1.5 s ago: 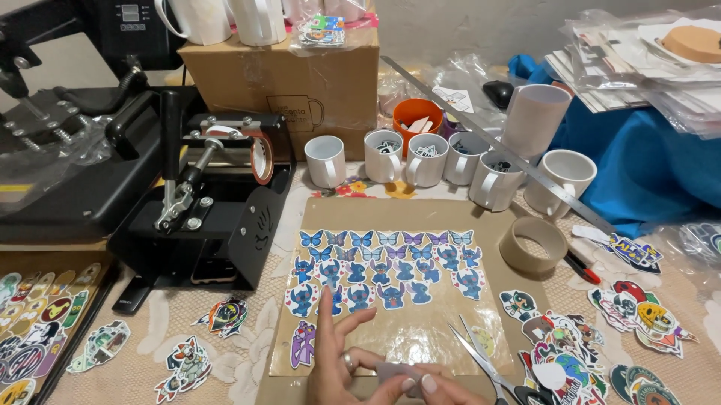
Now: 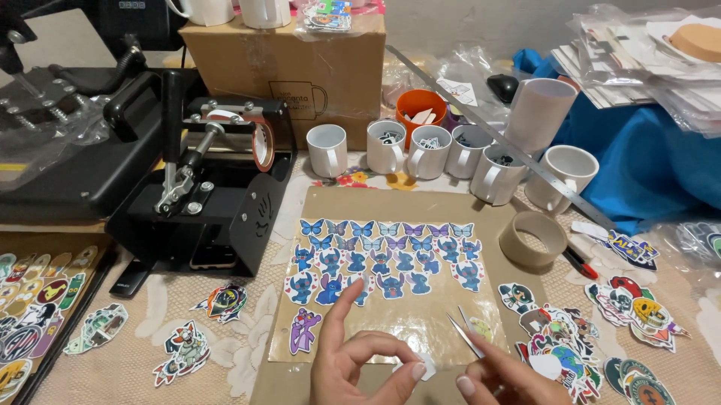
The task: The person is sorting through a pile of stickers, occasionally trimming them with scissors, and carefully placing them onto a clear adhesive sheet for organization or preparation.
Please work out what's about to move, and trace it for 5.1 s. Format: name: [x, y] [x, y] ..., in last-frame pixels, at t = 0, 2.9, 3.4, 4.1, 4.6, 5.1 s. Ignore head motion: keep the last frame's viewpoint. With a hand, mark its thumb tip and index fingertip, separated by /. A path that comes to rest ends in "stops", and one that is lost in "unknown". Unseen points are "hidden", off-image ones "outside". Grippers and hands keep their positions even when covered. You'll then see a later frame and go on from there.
black-handled scissors: [475, 347] [448, 370] [464, 345] stops
purple Pink Panther sticker: [304, 331] [304, 331] [284, 332] [301, 343] [336, 342] [344, 351]
left hand: [423, 361]/[358, 281] [323, 342]/[244, 254] [242, 390]/[161, 328] [298, 353]/[241, 297] [308, 347]/[264, 295] [318, 354]/[257, 297]
right hand: [462, 381]/[471, 329] [457, 391]/[464, 365] [296, 370]/[297, 326] [346, 324]/[328, 337] [362, 329]/[344, 340] [352, 346]/[348, 344]

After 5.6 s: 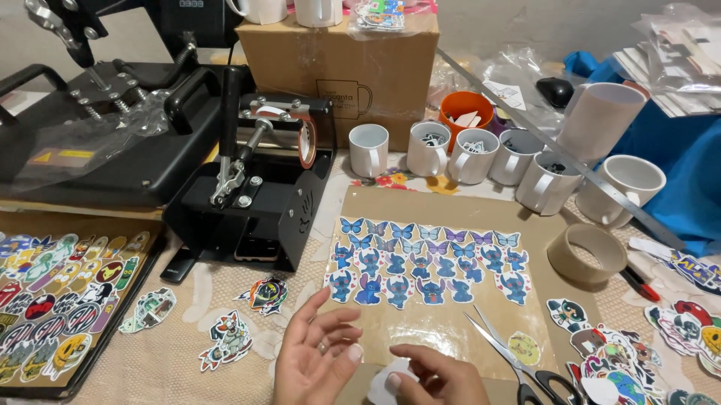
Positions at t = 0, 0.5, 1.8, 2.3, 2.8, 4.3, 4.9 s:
purple Pink Panther sticker: [388, 382] [401, 379] [401, 379] [387, 391] [372, 403] [337, 330] [342, 329]
left hand: [356, 348]/[328, 291] [376, 374]/[383, 362] [395, 391]/[395, 373] [406, 401]/[370, 371] outside/[335, 363] [335, 362]/[330, 347] [326, 385]/[314, 343]
right hand: [393, 376]/[391, 353] [451, 381]/[447, 373] outside/[467, 396] unknown

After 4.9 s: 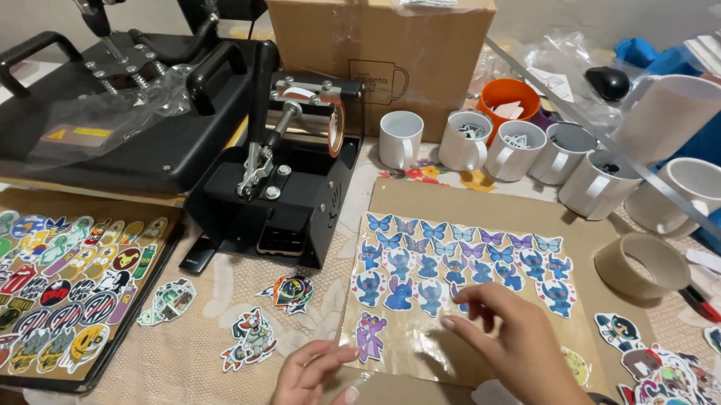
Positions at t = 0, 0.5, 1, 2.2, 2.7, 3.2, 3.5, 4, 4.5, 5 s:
purple Pink Panther sticker: [492, 394] [499, 394] [522, 398] outside outside outside outside outside outside [513, 398]
right hand: [448, 325]/[457, 310] outside outside/[547, 389] outside outside outside outside outside outside outside/[514, 398]

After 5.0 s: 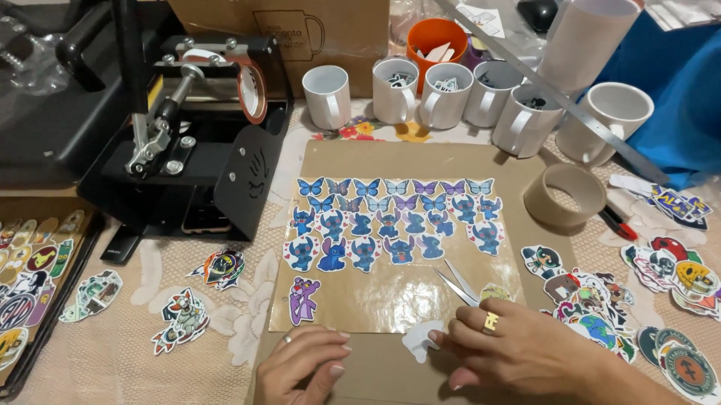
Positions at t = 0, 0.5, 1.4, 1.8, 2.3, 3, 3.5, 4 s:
black-handled scissors: [466, 294] [466, 294] [466, 294] [464, 299] [482, 332] stops
purple Pink Panther sticker: [422, 339] [422, 339] [417, 292] [415, 273] [462, 250] [459, 246] [464, 257] [465, 262]
left hand: [342, 366]/[349, 352] [335, 351]/[340, 350] [367, 391]/[376, 381] [415, 285]/[415, 270] [463, 243]/[458, 235] [454, 243]/[450, 235] [464, 284]/[475, 248] [471, 298]/[475, 252]
right hand: [450, 386]/[434, 339] [440, 380]/[437, 343] [434, 344]/[454, 320] [474, 357]/[476, 310] [477, 351]/[480, 304] [466, 278]/[464, 261] [521, 261]/[506, 247] [549, 318]/[541, 293]

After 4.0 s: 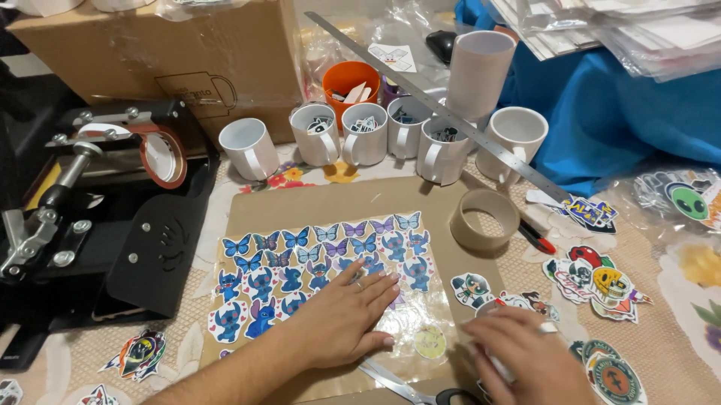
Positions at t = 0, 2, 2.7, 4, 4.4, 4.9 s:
pile of assorted stickers: [518, 311] [518, 311] [523, 353] stops
left hand: [397, 341]/[401, 288] outside/[361, 398] outside/[492, 341] outside/[509, 368] outside/[507, 356] [482, 382]/[492, 366]
right hand: [469, 351]/[461, 325] [619, 388]/[629, 348] [567, 392]/[547, 329] outside/[534, 391] outside/[541, 402] [572, 394]/[576, 388]

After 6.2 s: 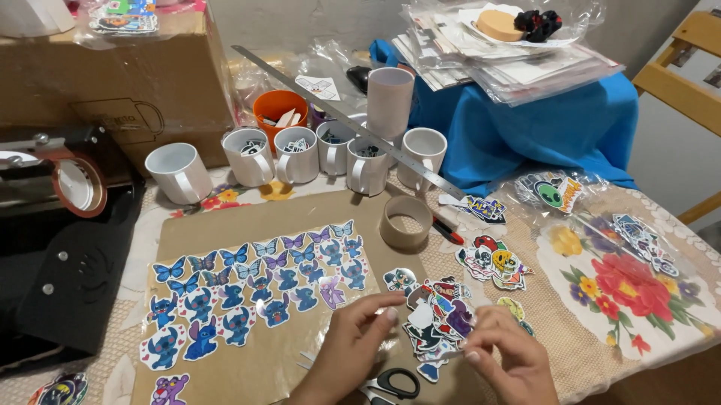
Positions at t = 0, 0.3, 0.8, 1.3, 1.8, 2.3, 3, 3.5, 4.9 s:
black-handled scissors: [372, 386] [357, 378] [338, 368] [365, 380] stops
purple Pink Panther sticker: hidden [345, 403] [212, 375] [200, 363] [203, 376] stops
green Powerpuff Girl sticker: [400, 280] [400, 280] [400, 280] [400, 280] [398, 283] [254, 362] [239, 360] stops
left hand: [391, 310]/[407, 299] outside/[352, 389] [193, 383]/[200, 395] [272, 364]/[261, 357] [397, 393]/[381, 394] outside/[232, 402] outside/[237, 403] outside/[323, 384] [452, 334]/[441, 281]
right hand: [465, 354]/[459, 349] [343, 389]/[333, 389] [350, 375]/[332, 341] [458, 328]/[459, 298] [400, 299]/[410, 274] [256, 345]/[243, 344] [258, 326]/[250, 292] [428, 394]/[434, 346] [458, 357]/[452, 329]

